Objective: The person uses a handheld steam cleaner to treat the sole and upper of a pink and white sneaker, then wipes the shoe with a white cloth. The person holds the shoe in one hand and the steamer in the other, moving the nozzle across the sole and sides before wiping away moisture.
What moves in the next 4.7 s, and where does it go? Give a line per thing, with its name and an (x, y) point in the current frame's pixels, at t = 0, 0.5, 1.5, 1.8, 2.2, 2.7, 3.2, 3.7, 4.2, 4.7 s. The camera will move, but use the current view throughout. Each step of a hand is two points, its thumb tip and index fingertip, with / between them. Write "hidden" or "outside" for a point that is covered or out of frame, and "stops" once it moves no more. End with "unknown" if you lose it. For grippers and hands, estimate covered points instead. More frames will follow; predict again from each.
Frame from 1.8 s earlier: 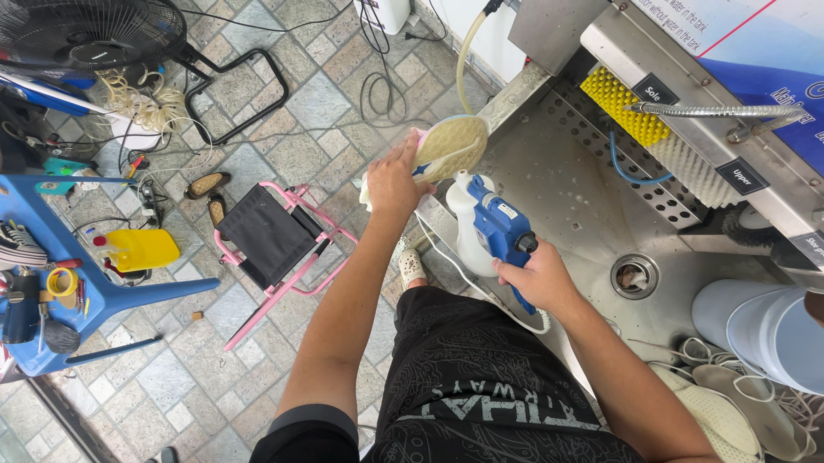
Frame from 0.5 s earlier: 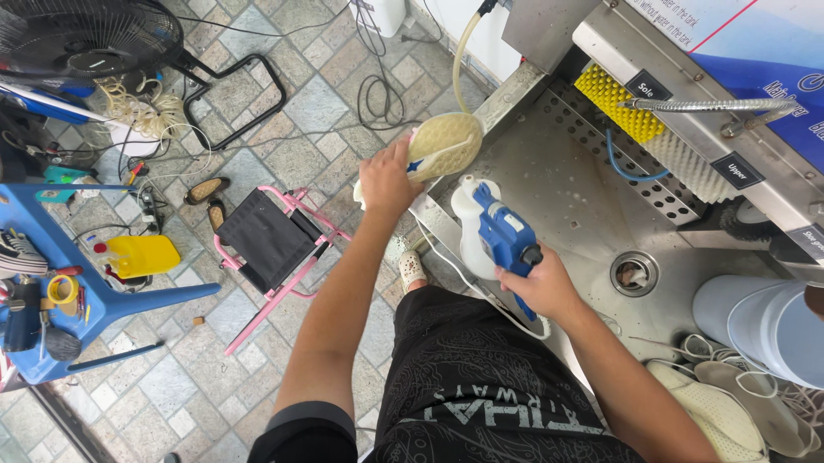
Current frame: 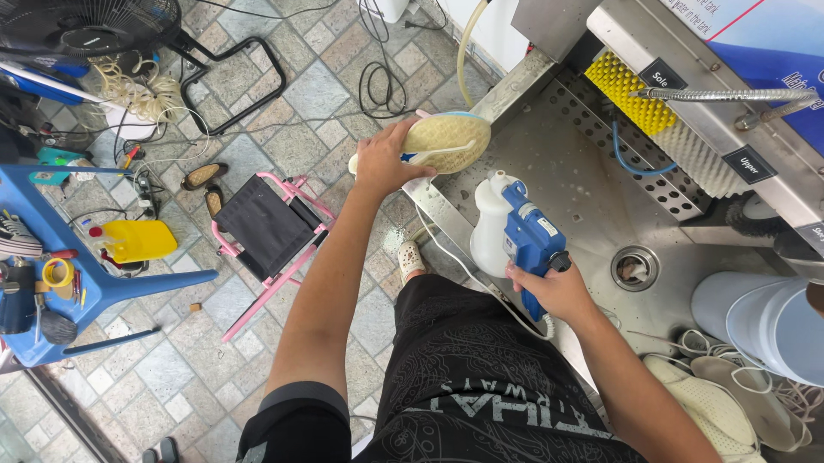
blue and white handheld steam cleaner gun: (524, 235) (516, 237) (514, 241) (507, 241) (533, 239) (530, 242) (528, 241) (526, 238) (521, 237) (519, 237)
left hand: (434, 179)/(418, 121) (430, 174)/(422, 120) (430, 173)/(428, 120) (429, 173)/(425, 120) (430, 172)/(427, 113) (429, 173)/(429, 114) (418, 171)/(424, 111) (416, 172)/(420, 113) (420, 170)/(415, 118) (429, 167)/(423, 107)
right hand: (509, 271)/(511, 268) (495, 270)/(504, 268) (489, 272)/(498, 277) (486, 273)/(498, 274) (510, 269)/(518, 274) (509, 273)/(518, 282) (510, 275)/(519, 278) (509, 272)/(518, 273) stops

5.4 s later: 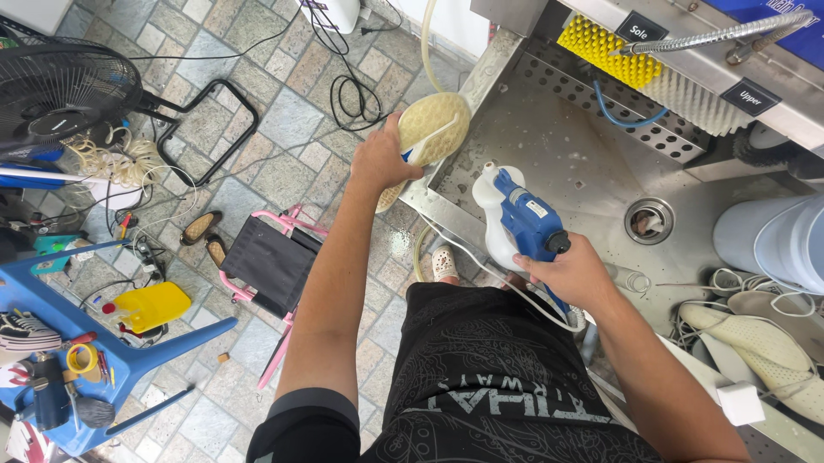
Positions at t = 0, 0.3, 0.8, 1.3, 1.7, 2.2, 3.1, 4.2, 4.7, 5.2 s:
pink and white sneaker: (424, 139) (422, 140) (420, 139) (418, 138) (418, 139) (417, 139) (411, 137) (433, 119) stops
blue and white handheld steam cleaner gun: (523, 221) (526, 218) (531, 212) (524, 217) (527, 217) (525, 214) (512, 221) (541, 206) (536, 207) (527, 206)
left hand: (418, 176)/(397, 113) (417, 178)/(396, 114) (417, 177)/(395, 124) (415, 175)/(393, 120) (414, 176)/(389, 122) (413, 178)/(389, 125) (408, 175)/(379, 121) (422, 160)/(411, 84) stops
right hand: (516, 261)/(525, 257) (518, 258)/(528, 256) (523, 253)/(532, 251) (521, 257)/(530, 255) (522, 254)/(531, 254) (521, 254)/(529, 254) (512, 259)/(521, 259) (534, 246)/(542, 245) (529, 246)/(537, 246) (523, 245)/(531, 244)

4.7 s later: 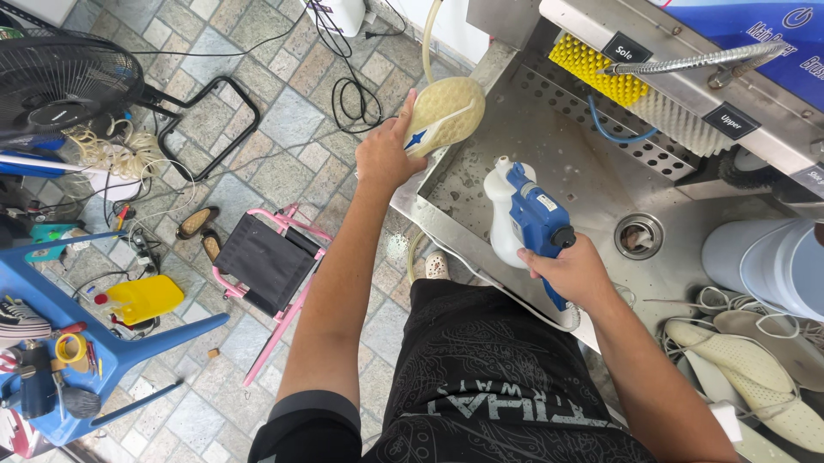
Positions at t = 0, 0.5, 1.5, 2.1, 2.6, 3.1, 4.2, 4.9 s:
blue and white handheld steam cleaner gun: (530, 217) (522, 215) (499, 218) (521, 210) (516, 214) (516, 212) (510, 207) (502, 218)
right hand: (522, 255)/(530, 256) (516, 254)/(524, 253) (498, 257)/(509, 258) (513, 249)/(520, 247) (512, 251)/(522, 249) (512, 250)/(520, 248) (506, 248)/(517, 250) (500, 255)/(511, 253)

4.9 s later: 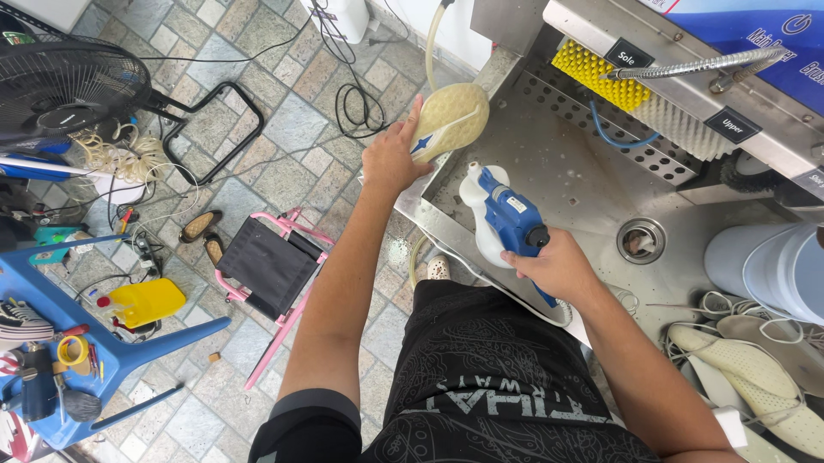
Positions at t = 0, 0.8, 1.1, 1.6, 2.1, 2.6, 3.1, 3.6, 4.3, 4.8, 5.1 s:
blue and white handheld steam cleaner gun: (506, 220) (514, 216) (523, 210) (520, 212) (513, 220) (508, 231) (512, 250) (521, 247) (525, 247) (534, 237) (530, 238)
left hand: (432, 174)/(417, 96) (433, 173)/(416, 94) (432, 173)/(417, 94) (433, 174)/(416, 94) (432, 173)/(416, 93) (430, 153)/(424, 98) (428, 160)/(426, 101) stops
right hand: (504, 257)/(515, 255) (509, 252)/(518, 253) (513, 248)/(522, 249) (514, 249)/(521, 250) (508, 256)/(516, 258) (503, 267)/(511, 262) (506, 290)/(514, 279) (515, 286)/(519, 287) (524, 285)/(529, 289) (522, 276)/(522, 275) (524, 277)/(525, 279)

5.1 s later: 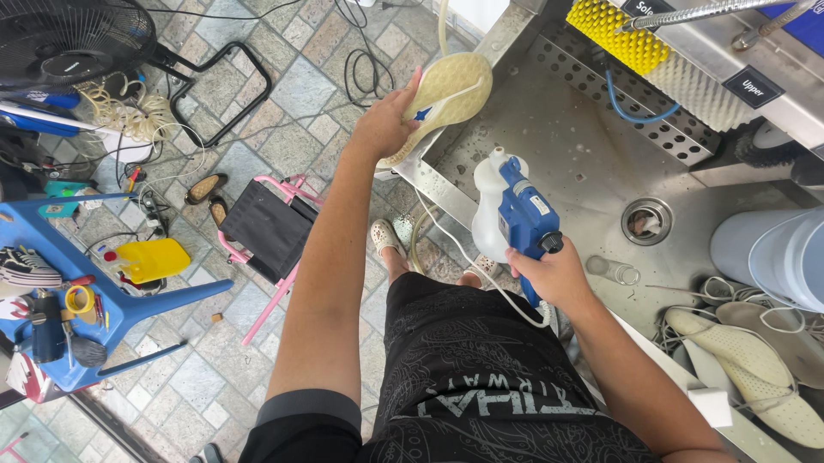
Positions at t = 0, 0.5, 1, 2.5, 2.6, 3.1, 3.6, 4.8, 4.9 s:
pink and white sneaker: (436, 102) (437, 103) (440, 106) (392, 57) (389, 71) (396, 129) (408, 142) (439, 142) (441, 141)
blue and white handheld steam cleaner gun: (519, 213) (519, 209) (528, 211) (533, 220) (540, 221) (537, 221) (546, 218) (548, 233) (547, 235)
left hand: (419, 128)/(418, 69) (420, 127)/(419, 69) (421, 129)/(420, 70) (402, 97)/(368, 60) (401, 103)/(366, 70) (376, 143)/(357, 125) (357, 156)/(315, 121) (433, 164)/(423, 121) (433, 165)/(425, 120)
right hand: (510, 253)/(511, 256) (508, 251)/(508, 250) (519, 253)/(520, 246) (521, 261)/(520, 254) (526, 262)/(526, 252) (525, 263)/(524, 254) (529, 259)/(531, 247) (537, 273)/(540, 265) (536, 274)/(538, 269)

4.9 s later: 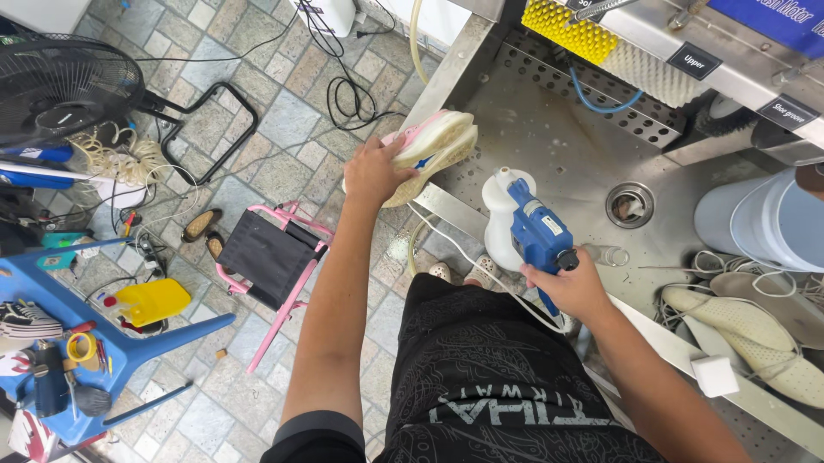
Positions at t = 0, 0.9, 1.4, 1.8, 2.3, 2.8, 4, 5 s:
blue and white handheld steam cleaner gun: (532, 230) (522, 229) (508, 233) (513, 225) (518, 222) (506, 232) (504, 230) (512, 242)
right hand: (526, 269)/(527, 264) (511, 270)/(515, 268) (507, 274)/(510, 275) (508, 267)/(511, 269) (512, 263)/(515, 265) (503, 270)/(509, 272) (501, 269)/(506, 273) (511, 280)/(515, 284)

